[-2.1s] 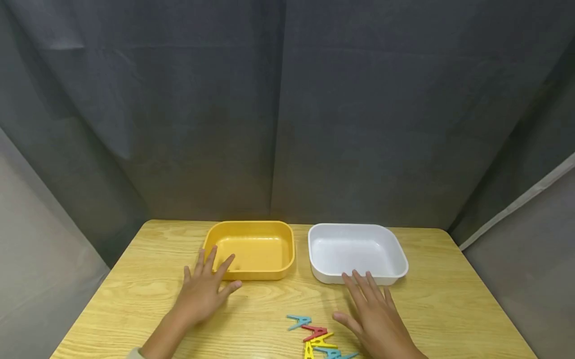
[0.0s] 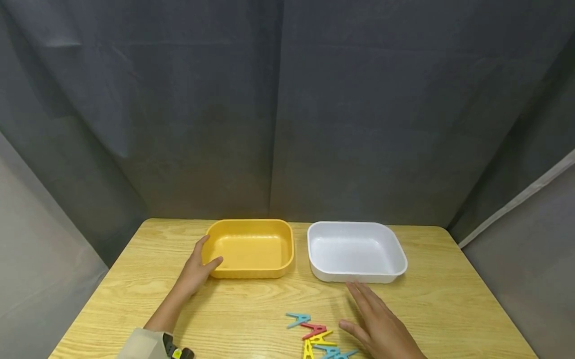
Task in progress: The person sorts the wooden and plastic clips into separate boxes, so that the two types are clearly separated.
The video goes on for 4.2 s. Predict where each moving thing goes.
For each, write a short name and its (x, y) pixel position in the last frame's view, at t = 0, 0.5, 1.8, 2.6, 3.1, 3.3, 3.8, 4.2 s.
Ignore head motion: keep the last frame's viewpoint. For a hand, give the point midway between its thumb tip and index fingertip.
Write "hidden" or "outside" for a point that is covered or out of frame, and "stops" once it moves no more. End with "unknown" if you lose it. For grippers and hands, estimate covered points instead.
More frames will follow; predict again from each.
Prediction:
light blue plastic clip: (343, 356) (343, 356) (343, 356) (341, 357) (340, 356) (341, 354) (342, 347) (332, 327)
right hand: (349, 297) (349, 302) (356, 334) (353, 346) (354, 348) (354, 344) (352, 334) (340, 316)

